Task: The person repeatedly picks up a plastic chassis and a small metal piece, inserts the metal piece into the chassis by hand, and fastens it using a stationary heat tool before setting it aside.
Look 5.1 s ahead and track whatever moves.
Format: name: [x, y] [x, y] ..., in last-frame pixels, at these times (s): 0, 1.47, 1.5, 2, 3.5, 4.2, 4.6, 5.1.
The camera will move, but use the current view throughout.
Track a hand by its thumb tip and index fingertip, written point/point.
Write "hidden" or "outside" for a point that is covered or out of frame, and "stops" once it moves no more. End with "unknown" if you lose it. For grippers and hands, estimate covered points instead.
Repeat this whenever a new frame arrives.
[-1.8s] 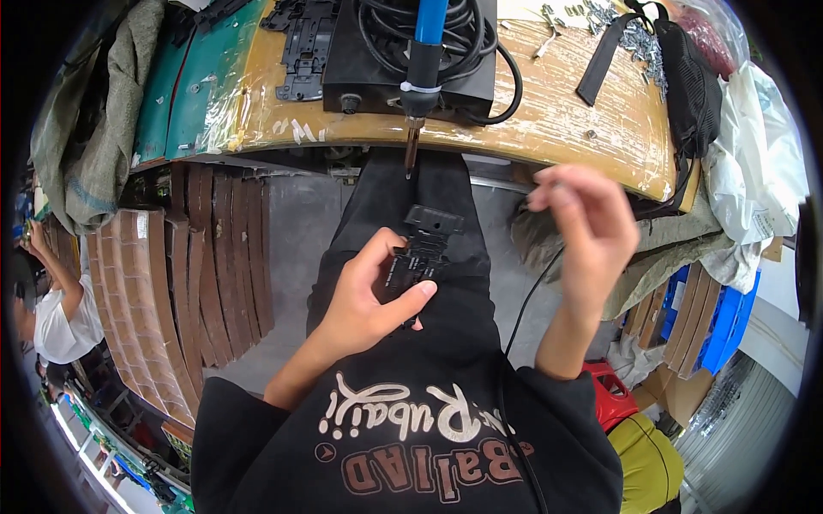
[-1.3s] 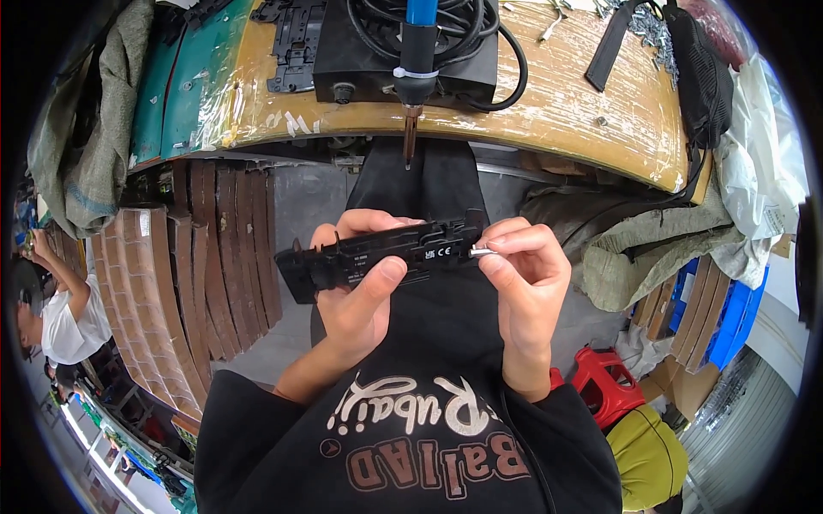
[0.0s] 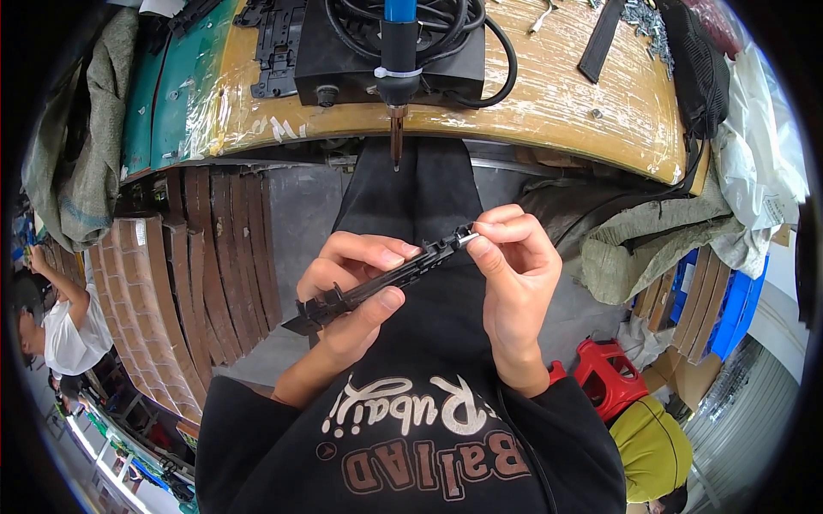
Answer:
black plastic chassis: [383, 280] [390, 299] [390, 300] [391, 296] [371, 284] [381, 308] [389, 317] [393, 317]
small metal piece: [468, 238] [488, 251] [487, 252] [476, 255] [470, 268] [472, 269] [475, 266] hidden
left hand: [399, 295]/[363, 299] [409, 318]/[368, 316] [408, 319]/[367, 316] [411, 313]/[371, 311] [389, 300]/[345, 292] [397, 326]/[343, 322] [410, 329]/[357, 326] [383, 273]/[410, 251]
right hand: [466, 247]/[478, 235] [481, 256]/[497, 247] [484, 256]/[500, 247] [475, 260]/[489, 250] [472, 276]/[490, 267] [469, 277]/[476, 250] [473, 267]/[485, 242] [469, 298]/[465, 282]

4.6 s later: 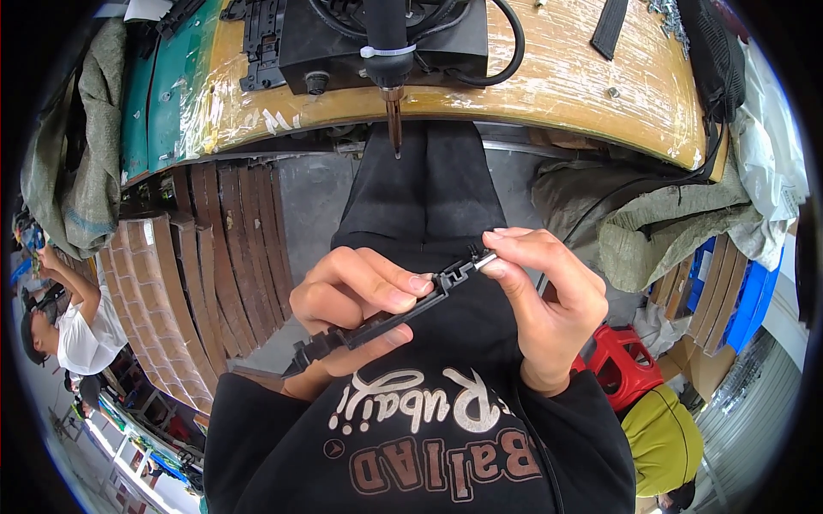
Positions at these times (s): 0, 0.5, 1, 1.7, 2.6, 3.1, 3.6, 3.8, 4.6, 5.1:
black plastic chassis: [392, 316] [398, 315] [396, 252] [395, 234] [391, 225] [448, 225] [402, 227] [394, 231] [397, 223] [390, 224]
left hand: [415, 328]/[358, 326] [385, 269]/[416, 243] [408, 227]/[397, 190] [405, 206]/[396, 172] [403, 195]/[394, 160] [397, 217]/[398, 198] [414, 214]/[408, 186] [407, 216]/[401, 187] [413, 210]/[403, 184] [406, 207]/[397, 179]
right hand: [483, 260]/[495, 233] [478, 294]/[473, 278] [429, 245]/[436, 220] [418, 247]/[432, 219] [415, 235]/[429, 212] [458, 237]/[474, 233] [418, 234]/[410, 198] [412, 239]/[403, 199] [415, 231]/[408, 195] [408, 233]/[399, 196]

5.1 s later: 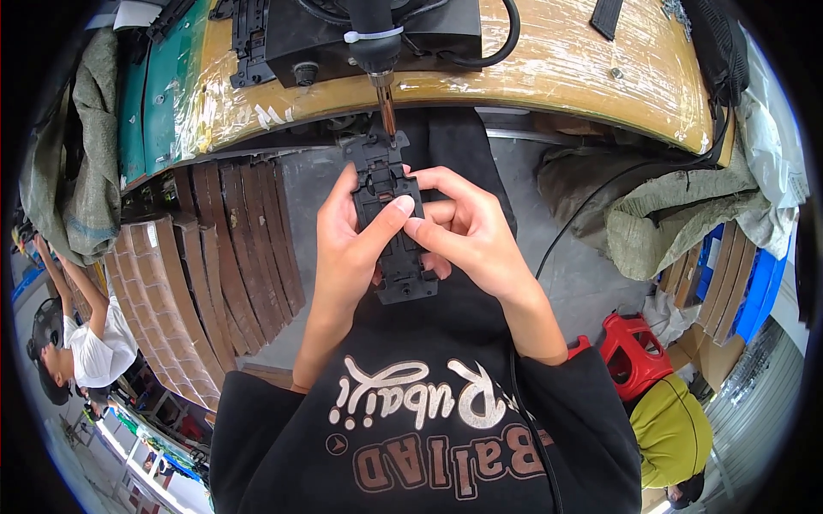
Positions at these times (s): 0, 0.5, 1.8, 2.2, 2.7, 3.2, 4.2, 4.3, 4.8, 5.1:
black plastic chassis: [391, 216] [498, 181] hidden hidden hidden hidden hidden hidden hidden hidden
black plastic chassis: [251, 49] hidden outside [166, 83] [292, 260] [385, 256] [314, 257] [315, 257] [314, 254] [331, 266]
small metal piece: hidden hidden hidden hidden [583, 194] [419, 212] [394, 213] [392, 212] [396, 222] [412, 224]
left hand: [407, 198]/[397, 170] [409, 198]/[408, 173] [261, 12]/outside [187, 86]/[175, 68] [251, 270]/[339, 195] [387, 259]/[426, 232] [350, 246]/[328, 220] [350, 246]/[328, 220] [350, 246]/[331, 217] [369, 264]/[347, 234]
right hand: [410, 225]/[400, 187] [507, 203]/[522, 172] [657, 9]/[661, 8] [674, 45]/[672, 42] [585, 200]/[595, 185] [431, 217]/[426, 201] [404, 223]/[409, 204] [403, 223]/[406, 204] [410, 230]/[410, 214] [422, 231]/[425, 212]

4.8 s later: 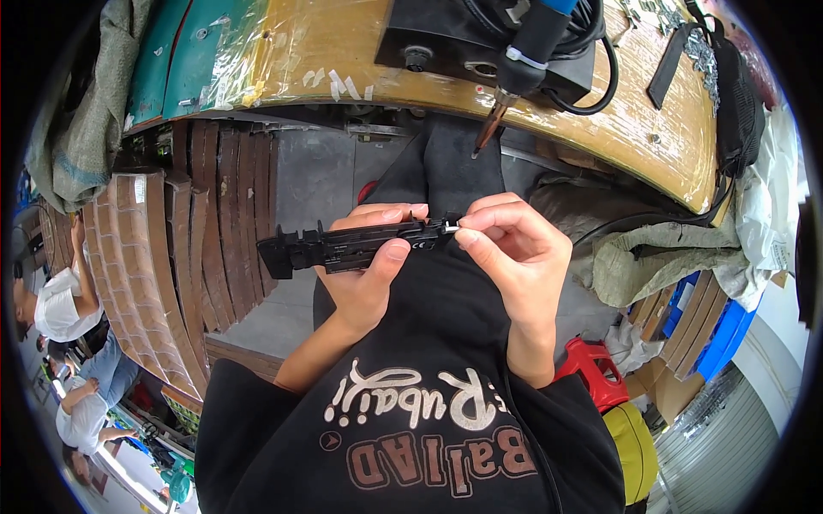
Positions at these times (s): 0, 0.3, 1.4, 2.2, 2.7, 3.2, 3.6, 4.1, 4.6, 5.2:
black plastic chassis: [360, 245] [377, 262] [437, 232] [439, 220] [438, 211] [437, 218] [512, 204] [655, 257] hidden hidden
small metal piece: [451, 229] [468, 234] hidden hidden hidden hidden hidden hidden hidden hidden
left hand: [403, 245]/[390, 210] [421, 267]/[406, 232] [458, 216]/[451, 175] [461, 204]/[453, 159] [460, 199]/[453, 154] [455, 207]/[448, 161] [448, 201]/[442, 162] [385, 158]/[389, 148] [250, 39]/[259, 22] outside
right hand: [463, 239]/[468, 224] [477, 243]/[484, 226] [449, 262]/[457, 203] [449, 261]/[462, 202] [446, 255]/[462, 204] [443, 262]/[456, 211] [514, 234]/[534, 224] [665, 268]/[676, 279] [706, 144]/[714, 138] [697, 102]/[700, 99]

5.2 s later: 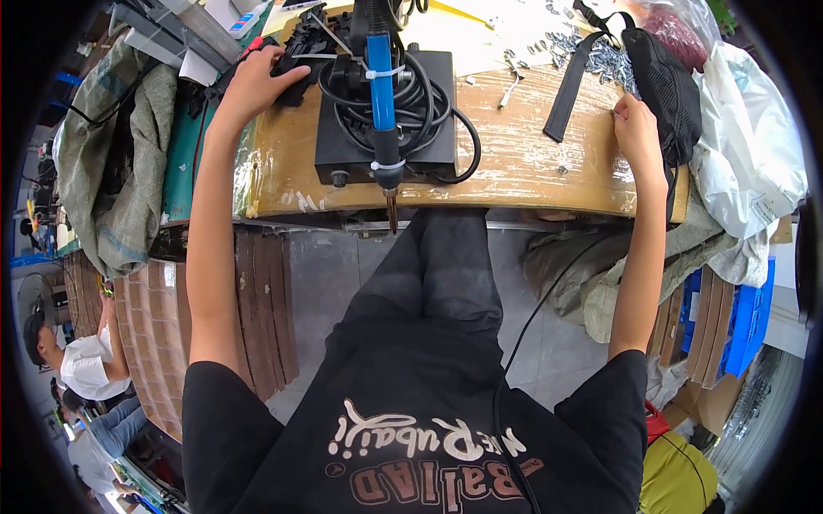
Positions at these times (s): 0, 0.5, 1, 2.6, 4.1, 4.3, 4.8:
black plastic chassis: [296, 67] [221, 130] [412, 297] [365, 305] [395, 300] stops
small metal piece: hidden [615, 126] [499, 265] [447, 287] hidden hidden hidden
left hand: [302, 72]/[279, 51] [234, 114]/[249, 97] [431, 308]/[441, 299] [364, 340]/[367, 274] [409, 287]/[403, 251] stops
right hand: [618, 112]/[621, 107] [618, 136]/[619, 133] [504, 271]/[502, 250] [448, 296]/[457, 276] [412, 319]/[426, 291] [409, 324]/[423, 293] [408, 320]/[420, 288]

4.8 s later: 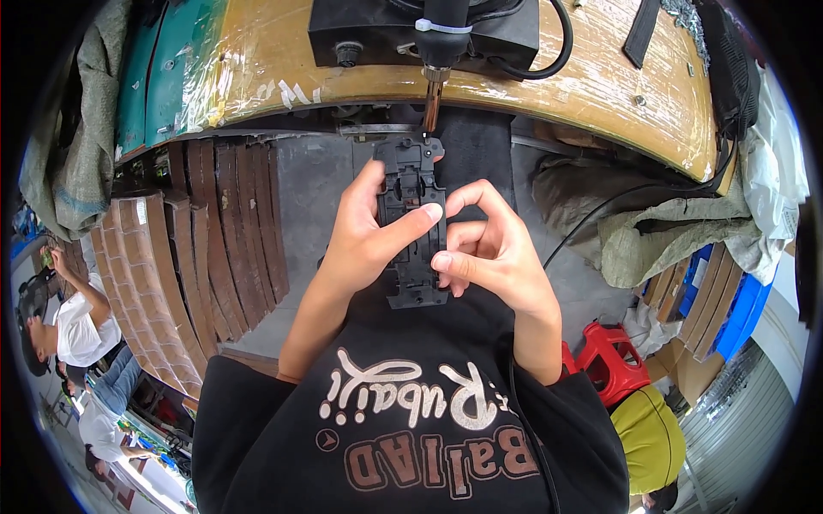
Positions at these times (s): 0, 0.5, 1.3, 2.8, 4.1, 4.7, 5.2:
black plastic chassis: [413, 222] [413, 213] [465, 210] hidden hidden hidden hidden
black plastic chassis: hidden hidden hidden hidden [395, 208] [429, 230] [459, 262]
small metal piece: hidden hidden hidden hidden [590, 222] [481, 288] [505, 253]
left hand: [436, 209]/[425, 158] [437, 199]/[426, 150] [463, 220]/[450, 170] [224, 11]/[222, 2] [387, 269]/[361, 216] [432, 239]/[419, 207] [478, 285]/[460, 263]
right hand: [435, 258]/[451, 213] [438, 251]/[452, 209] [473, 245]/[496, 226] [687, 70]/[687, 68] [582, 233]/[610, 217] [489, 293]/[493, 282] [506, 264]/[521, 249]

